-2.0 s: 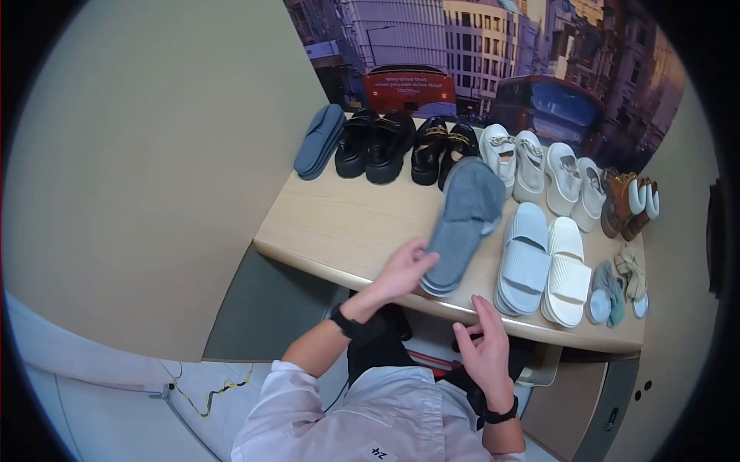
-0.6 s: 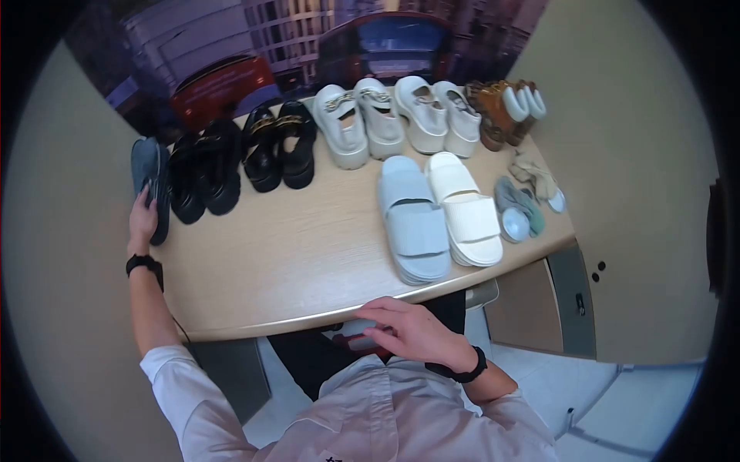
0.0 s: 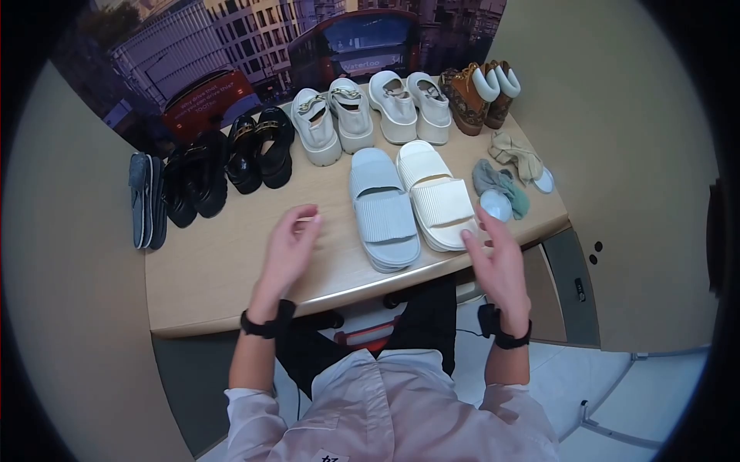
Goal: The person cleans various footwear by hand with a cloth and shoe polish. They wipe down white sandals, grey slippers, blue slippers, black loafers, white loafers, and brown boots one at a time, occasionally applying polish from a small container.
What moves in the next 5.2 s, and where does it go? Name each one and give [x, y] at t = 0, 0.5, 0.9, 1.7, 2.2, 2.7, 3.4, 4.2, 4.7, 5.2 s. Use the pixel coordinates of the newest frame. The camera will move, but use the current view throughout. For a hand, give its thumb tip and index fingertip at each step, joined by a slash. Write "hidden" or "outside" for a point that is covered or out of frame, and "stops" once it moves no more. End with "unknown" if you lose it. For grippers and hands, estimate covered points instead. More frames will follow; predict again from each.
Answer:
stacked light blue slides: [384, 210] [385, 211] [383, 211] [185, 288] [152, 294] [152, 278] [153, 278] [145, 271] [150, 280] [150, 280]
stacked white slides: [438, 196] [436, 197] [435, 197] [435, 200] [437, 199] [436, 200] [435, 201] [427, 204] [288, 243] [296, 287]
left hand: [318, 219]/[316, 211] [377, 218]/[358, 208] [384, 226]/[357, 205] [171, 305]/[166, 292] [137, 310]/[144, 306] [137, 291]/[140, 291] [139, 288]/[134, 285] [153, 294]/[127, 289] [263, 284]/[263, 255] [256, 335]/[207, 282]
right hand: [466, 234]/[481, 209] [449, 223]/[474, 207] [442, 221]/[460, 212] [452, 213]/[458, 205] [455, 213]/[459, 205] [454, 216]/[458, 205] [452, 218]/[457, 208] [453, 221]/[455, 212] [310, 268]/[308, 244] [325, 275]/[309, 285]

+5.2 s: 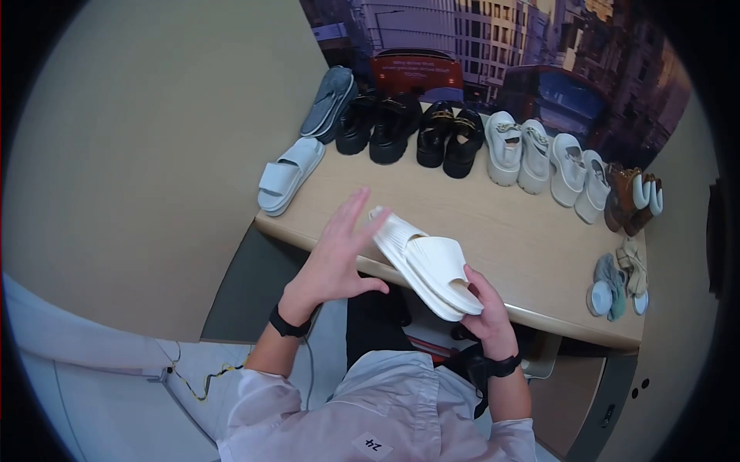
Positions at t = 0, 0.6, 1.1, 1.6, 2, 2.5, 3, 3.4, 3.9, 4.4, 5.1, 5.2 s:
stacked white slides: [425, 263] [416, 192] [287, 148] [291, 139] [294, 137] [294, 135] [287, 142] stops
left hand: [386, 276]/[387, 206] [377, 246]/[358, 175] [281, 157]/[267, 145] [288, 157]/[281, 141] [294, 158]/[287, 138] [282, 133]/[263, 119] [409, 231]/[416, 234] [450, 259]/[453, 264] [466, 265]/[468, 267] [431, 244]/[436, 246] [370, 132]/[375, 116] [375, 133]/[378, 120]
right hand: [468, 266]/[446, 267] [488, 261]/[439, 278] [491, 283]/[465, 294] [485, 293]/[465, 299] [482, 298]/[466, 302] [481, 303]/[464, 304] [468, 319]/[467, 301] [484, 336]/[481, 308] [517, 331]/[527, 302] [527, 293]/[542, 276] [519, 278]/[529, 267] [519, 278]/[527, 267]

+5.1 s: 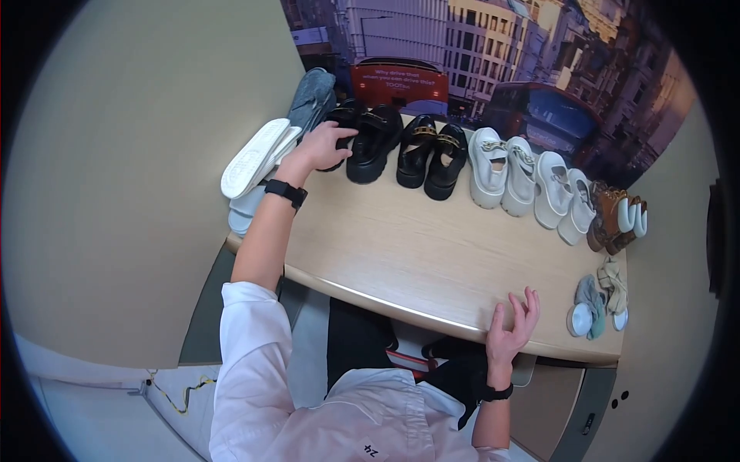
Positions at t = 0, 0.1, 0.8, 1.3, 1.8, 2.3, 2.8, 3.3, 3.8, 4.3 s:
black loafer with gold buckle: [342, 122] [342, 122] [336, 135] [335, 134] [318, 192] [341, 241] [430, 275] [410, 253] [410, 247] [428, 249]
black loafer with gold buckle: [375, 143] [375, 143] [375, 143] [368, 139] [364, 194] [430, 260] [511, 289] [523, 290] [528, 278] [534, 275]
left hand: [348, 151]/[354, 133] [353, 152]/[358, 137] [317, 134]/[319, 128] [325, 139]/[318, 137] [316, 202]/[307, 200] [353, 264]/[342, 262] [397, 295]/[393, 290] [347, 241]/[347, 232] [352, 225]/[348, 220] [372, 226]/[370, 222]
right hand: [502, 307]/[512, 297] [501, 307]/[510, 297] [431, 223]/[433, 201] [347, 152]/[362, 142] [348, 211]/[363, 205] [462, 289]/[474, 287] [519, 328]/[532, 333] [558, 328]/[568, 324] [578, 287]/[581, 281] [585, 277]/[589, 272]

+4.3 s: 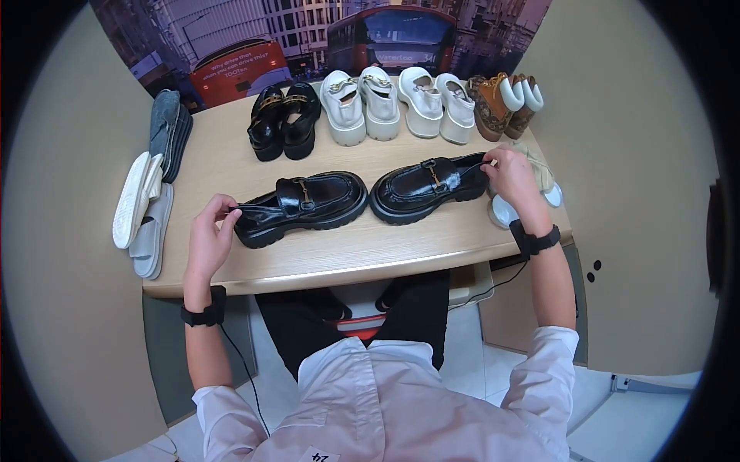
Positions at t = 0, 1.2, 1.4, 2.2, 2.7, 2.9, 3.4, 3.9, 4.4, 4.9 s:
black loafer with gold buckle: [303, 208] [314, 195] [316, 195] [306, 194] [289, 201] [293, 199] [305, 194] [297, 200] [292, 192] [297, 191]
black loafer with gold buckle: [430, 187] [444, 177] stops
beige cloth: [536, 167] [536, 167] [528, 165] [552, 130] [327, 180] [339, 173] [382, 124] [368, 178] [312, 216] [330, 194]
left hand: [237, 211]/[233, 208] [247, 210]/[247, 199] [256, 209]/[255, 201] [267, 203]/[264, 192] [282, 206]/[287, 198] [278, 208]/[288, 201] [273, 191]/[275, 184] [257, 202]/[258, 198] [264, 214]/[265, 204] [290, 246]/[263, 208]
right hand: [485, 167]/[488, 160] [554, 157]/[560, 146] [542, 165]/[551, 149] [567, 133]/[565, 123] [338, 195]/[319, 170] [353, 184]/[337, 174] [388, 128]/[380, 101] [357, 209]/[372, 170] [307, 242]/[311, 221] [318, 212]/[325, 191]

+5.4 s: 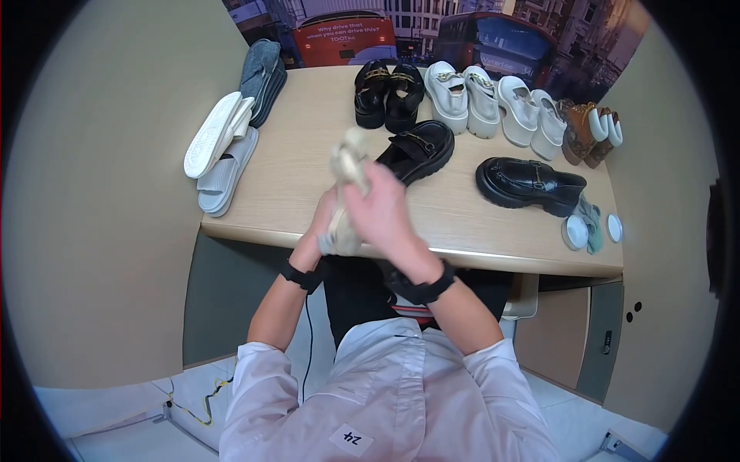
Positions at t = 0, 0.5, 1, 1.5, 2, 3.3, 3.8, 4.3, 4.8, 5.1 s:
black loafer with gold buckle: [407, 158] [385, 184] [393, 186] [410, 188] [412, 177] [387, 184] [386, 181] [370, 181] stops
beige cloth: [348, 179] [449, 145] [449, 201] [465, 221] [422, 221] [455, 151] [451, 210] [439, 246] [560, 270] [554, 272]
left hand: [360, 198]/[359, 186] [338, 217]/[338, 171] [360, 198]/[361, 174] [392, 251]/[373, 193] [420, 244]/[388, 201] [347, 232]/[325, 182] [327, 180]/[328, 165] [297, 171]/[304, 168] [505, 200]/[483, 145] [506, 212]/[487, 157]
right hand: [353, 184]/[358, 160] [458, 151]/[450, 132] [457, 217]/[451, 196] [471, 232]/[475, 209] [441, 244]/[417, 220] [460, 147]/[450, 137] [455, 219]/[450, 203] [448, 258]/[447, 231] [565, 281]/[566, 260] [560, 284]/[559, 266]

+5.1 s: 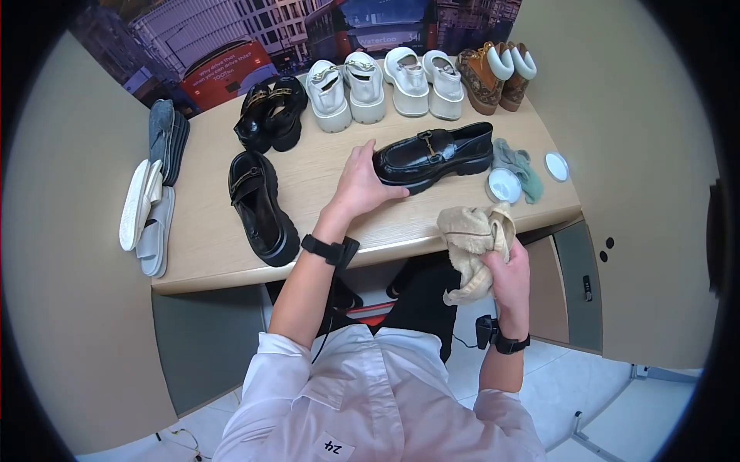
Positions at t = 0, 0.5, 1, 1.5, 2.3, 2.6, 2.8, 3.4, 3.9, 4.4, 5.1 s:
black loafer with gold buckle: [434, 157] [411, 179] [411, 171] [405, 181] [395, 175] [394, 177] [392, 179] [394, 170] [374, 181] [373, 171] [370, 178]
beige cloth: [474, 243] [467, 217] [393, 217] [448, 204] [445, 175] [454, 163] [435, 164] [470, 162] [406, 236] [383, 209] [385, 184]
left hand: [404, 193]/[370, 143] [401, 238]/[356, 183] [392, 234]/[360, 187] [386, 237]/[356, 182] [378, 231]/[351, 181] [376, 231]/[351, 181] [374, 230]/[351, 180] [346, 207]/[313, 168] [351, 217]/[342, 171] [381, 241]/[336, 194] [374, 234]/[340, 198]
right hand: [484, 254]/[480, 233] [464, 228]/[472, 206] [415, 239]/[389, 215] [465, 233]/[452, 205] [450, 174]/[451, 156] [456, 167]/[457, 150] [438, 174]/[437, 155] [467, 139]/[466, 139] [404, 242]/[409, 233] [394, 237]/[395, 202] [412, 199]/[392, 179]

